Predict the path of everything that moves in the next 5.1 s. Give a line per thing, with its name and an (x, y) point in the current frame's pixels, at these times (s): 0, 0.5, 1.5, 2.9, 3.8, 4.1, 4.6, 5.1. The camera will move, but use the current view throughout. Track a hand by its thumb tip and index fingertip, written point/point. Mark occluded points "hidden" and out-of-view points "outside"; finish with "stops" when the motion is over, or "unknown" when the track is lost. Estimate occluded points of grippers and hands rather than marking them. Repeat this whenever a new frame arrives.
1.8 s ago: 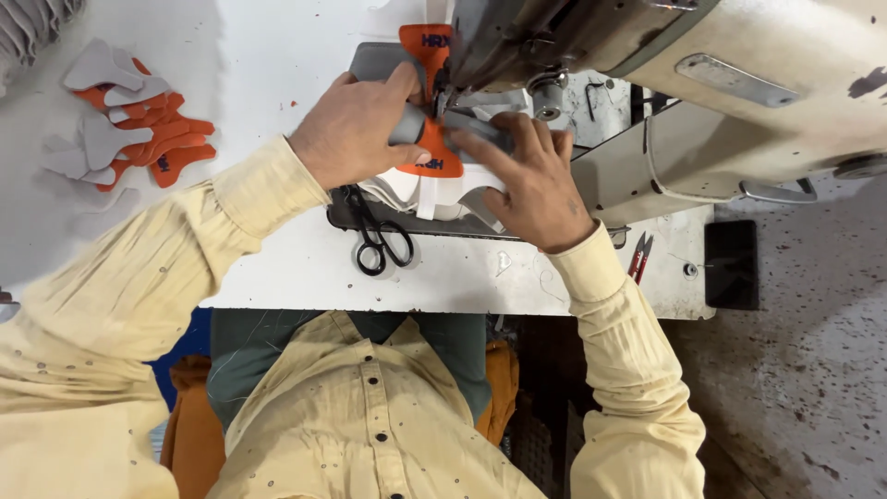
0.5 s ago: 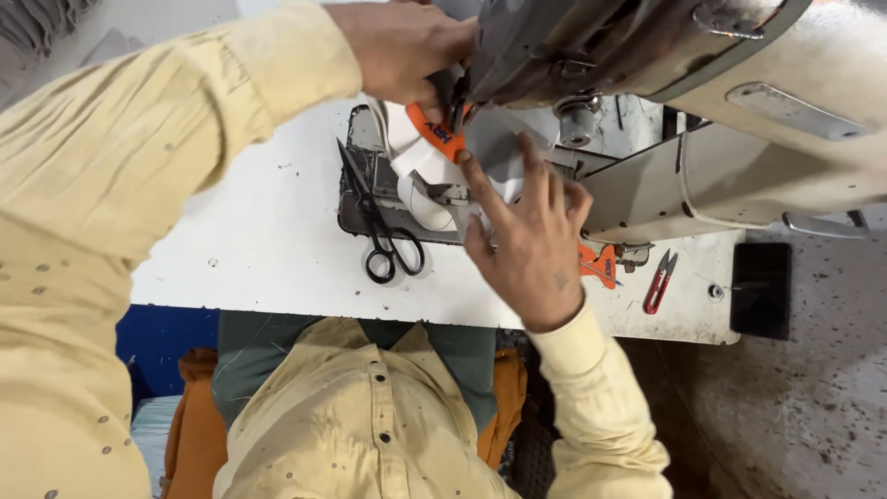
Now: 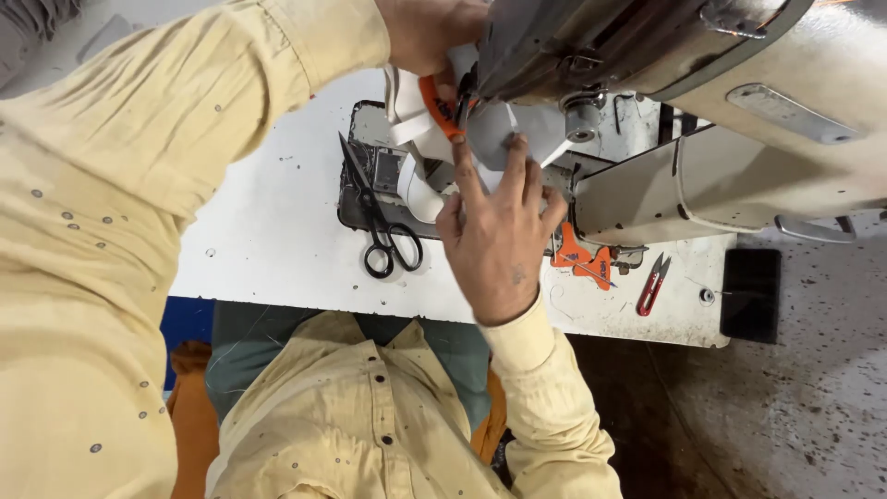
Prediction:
grey and white shoe upper with orange patch: hidden hidden (363, 69) (327, 92) (327, 93) (329, 99) hidden hidden
grey and white shoe upper with orange patch: (450, 128) (443, 120) (445, 157) (442, 158) (442, 158) (442, 158) (442, 158) (435, 141)
large black scissors: (378, 220) (378, 220) (378, 220) (386, 247) (375, 237) (378, 222) (364, 247) (370, 261)
left hand: (445, 96)/(487, 40) (434, 90)/(448, 37) (442, 166)/(413, 103) (410, 171)/(380, 144) (314, 145)/(300, 143) (318, 152)/(304, 148) (352, 117)/(344, 87) (436, 135)/(430, 113)
right hand: (459, 198)/(466, 136) (505, 172)/(481, 128) (514, 97)/(513, 85) (368, 259)/(384, 226) (368, 239)/(388, 229) (365, 232)/(383, 223) (403, 254)/(403, 236) (435, 219)/(447, 188)

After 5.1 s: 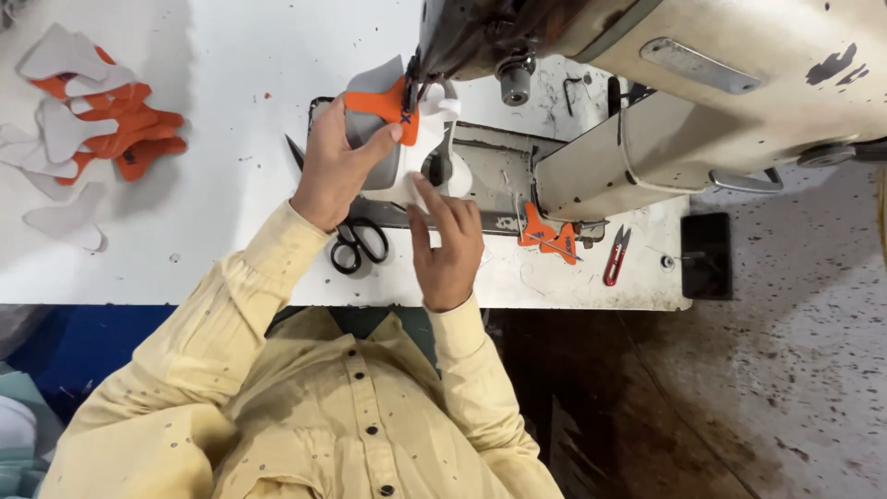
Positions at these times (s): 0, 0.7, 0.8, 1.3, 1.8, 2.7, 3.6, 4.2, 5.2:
grey and white shoe upper with orange patch: (402, 136) (405, 134) (406, 134) (409, 145) (403, 143) (407, 149) (417, 138) (421, 124) (370, 105)
left hand: (402, 129)/(396, 110) (401, 104)/(392, 82) (399, 100)/(387, 81) (400, 119)/(379, 99) (342, 138)/(325, 121) (368, 188)/(378, 150) (410, 192)/(410, 145) (380, 147)/(397, 117) (359, 130)/(379, 90)
right hand: (408, 209)/(416, 177) (446, 180)/(436, 139) (452, 178)/(439, 133) (464, 169)/(454, 134) (461, 164)/(452, 130) (443, 169)/(430, 150) (461, 124)/(445, 112) (463, 136)/(454, 118) (609, 206)/(636, 174)

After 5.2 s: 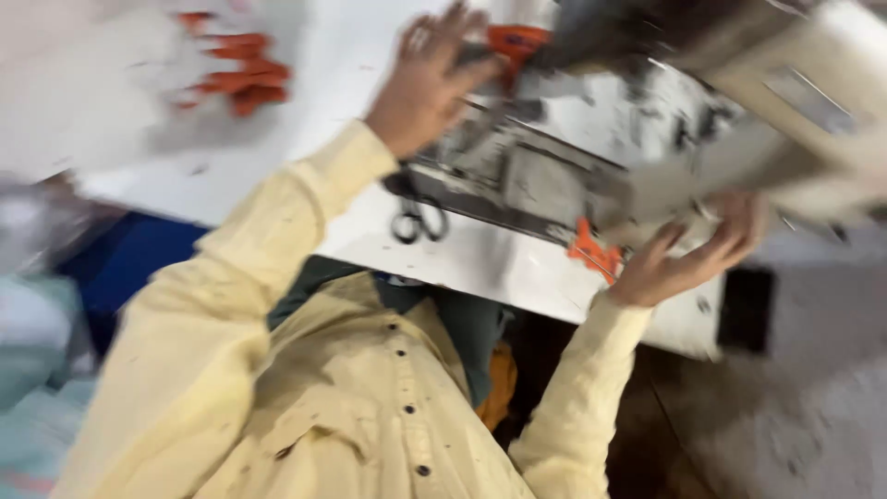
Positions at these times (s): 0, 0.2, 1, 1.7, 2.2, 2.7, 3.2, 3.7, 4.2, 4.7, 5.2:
grey and white shoe upper with orange patch: (510, 58) (497, 96) stops
orange HRX patch with white backing: (196, 139) (196, 139) (196, 139) (196, 139) (196, 139) (196, 139) (196, 139) (196, 139) (196, 139) (201, 158) (205, 152)
large black scissors: (410, 204) (425, 200) (428, 195) hidden hidden hidden hidden hidden hidden hidden hidden
left hand: (461, 94)/(496, 58) (384, 97)/(362, 40) outside (476, 230)/(460, 198) (465, 226)/(457, 194) (457, 239)/(444, 228) (448, 227)/(433, 227) (449, 227)/(432, 225) (452, 219)/(427, 220) (216, 166)/(195, 140) (202, 165)/(196, 158)
right hand: (684, 220)/(723, 193) (431, 243)/(438, 216) (453, 228)/(448, 213) (456, 248)/(476, 226) (495, 243)/(483, 222) (489, 237)/(479, 221) (482, 236)/(470, 228) (488, 234)/(468, 231) (470, 230)/(471, 225) (473, 225)/(474, 219) (469, 222)/(469, 218)

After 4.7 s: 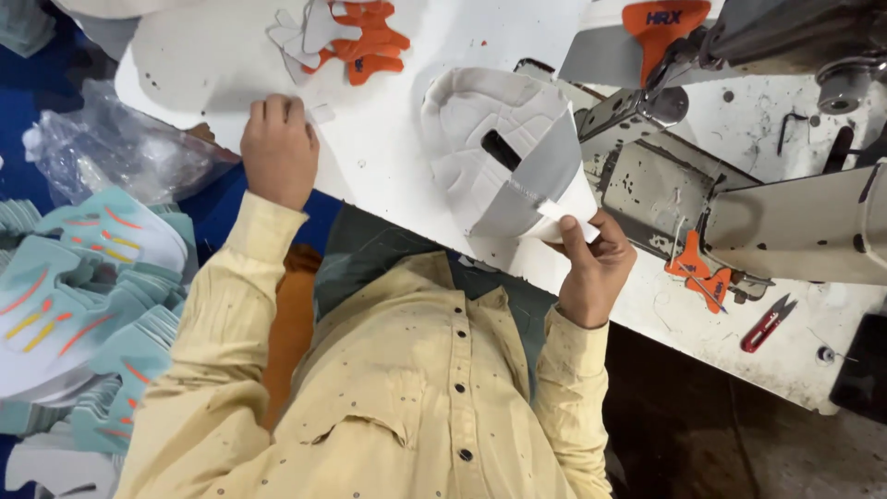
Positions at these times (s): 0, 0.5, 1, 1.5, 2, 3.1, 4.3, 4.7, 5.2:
grey and white shoe upper with pull tab: (507, 155) (508, 152) (525, 154) (522, 144) (515, 145) (512, 146) (491, 145) (593, 274) (616, 221)
orange HRX patch with white backing: (302, 114) (306, 108) (474, 166) (548, 201) (546, 194) (546, 196) (514, 201) (597, 302) (623, 214)
left hand: (314, 123)/(298, 95) (301, 121)/(296, 113) (456, 177)/(452, 125) (531, 203)/(523, 192) (533, 198)/(527, 191) (533, 198)/(520, 193) (504, 207)/(493, 172) (577, 316)/(607, 266) (590, 226)/(599, 188)
right hand: (569, 214)/(570, 207) (565, 211)/(565, 206) (577, 212)/(573, 202) (570, 211)/(567, 200) (568, 210)/(567, 199) (565, 211)/(563, 202) (537, 228)/(536, 210) (630, 336)/(620, 292) (641, 274)/(640, 212)

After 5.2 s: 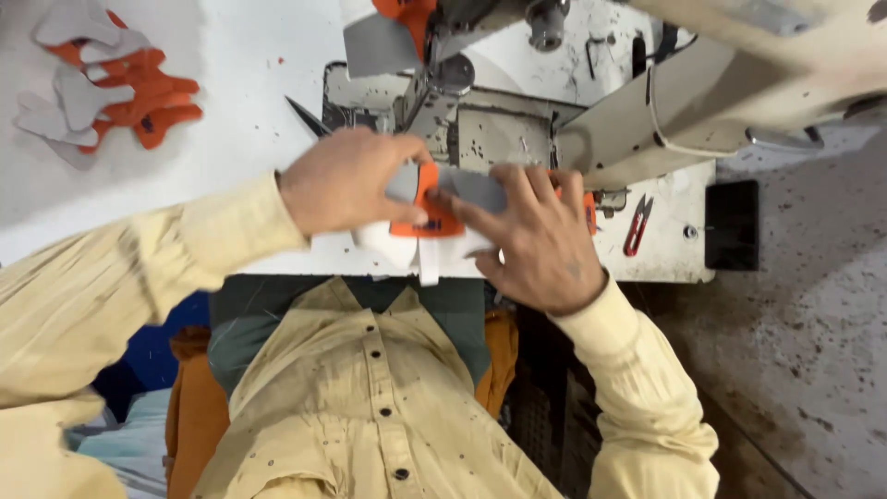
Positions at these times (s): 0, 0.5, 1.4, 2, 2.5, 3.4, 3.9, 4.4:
grey and white shoe upper with orange patch: (391, 30) (391, 30) (391, 30) outside hidden hidden hidden hidden
grey and white shoe upper with pull tab: (437, 211) (420, 121) (429, 108) (428, 90) (415, 80) (402, 68) stops
orange HRX patch with white backing: (427, 208) (412, 111) (414, 96) (412, 71) (404, 55) (395, 33) (388, 28) (385, 23)
left hand: (417, 224)/(415, 184) (408, 124)/(384, 52) (398, 106)/(388, 34) (398, 60)/outside (405, 43)/(441, 3) (375, 44)/outside (373, 44)/outside (370, 38)/outside
right hand: (479, 250)/(445, 198) (477, 159)/(422, 93) (485, 156)/(448, 105) (473, 142)/(449, 82) (429, 148)/(430, 77) (476, 115)/(442, 72) (486, 121)/(440, 64) (477, 118)/(439, 61)

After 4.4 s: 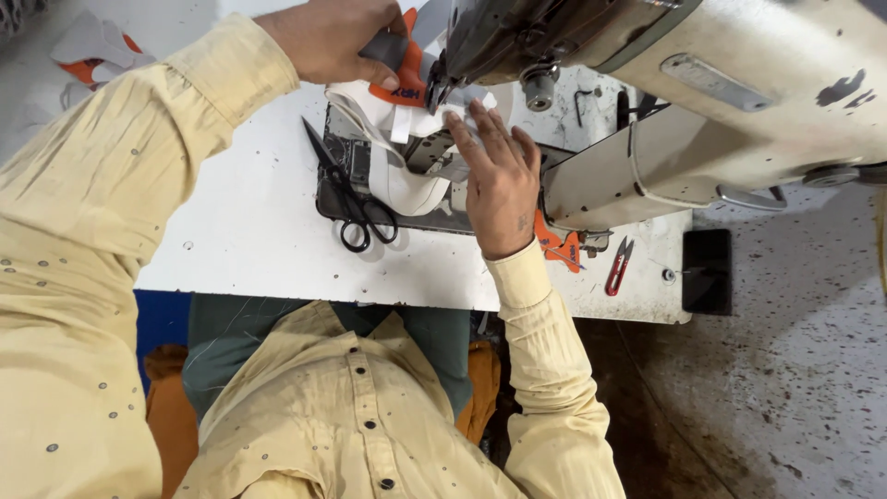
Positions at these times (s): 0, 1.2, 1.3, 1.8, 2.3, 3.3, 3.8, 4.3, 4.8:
grey and white shoe upper with pull tab: (413, 111) (409, 141) stops
orange HRX patch with white backing: (405, 75) (394, 116) (396, 114) (397, 115) (397, 115) (395, 123) (392, 97) (386, 81) (381, 84)
large black scissors: (351, 195) (351, 195) (351, 195) (333, 248) (353, 253) (343, 243) stops
left hand: (388, 86)/(394, 39) (404, 130)/(368, 112) (403, 129)/(368, 111) (352, 169)/(317, 141) (291, 119)/(272, 101) (411, 141)/(402, 113) (401, 118)/(393, 94) (400, 98)/(388, 81) (377, 107)/(369, 107)
right hand: (483, 160)/(453, 111) (501, 102)/(494, 87) (496, 164)/(493, 150) (337, 261)/(357, 213) (354, 286)/(366, 267) (417, 209)/(428, 183) (417, 201)/(415, 166) (449, 178)/(435, 136) (448, 179)/(433, 138)

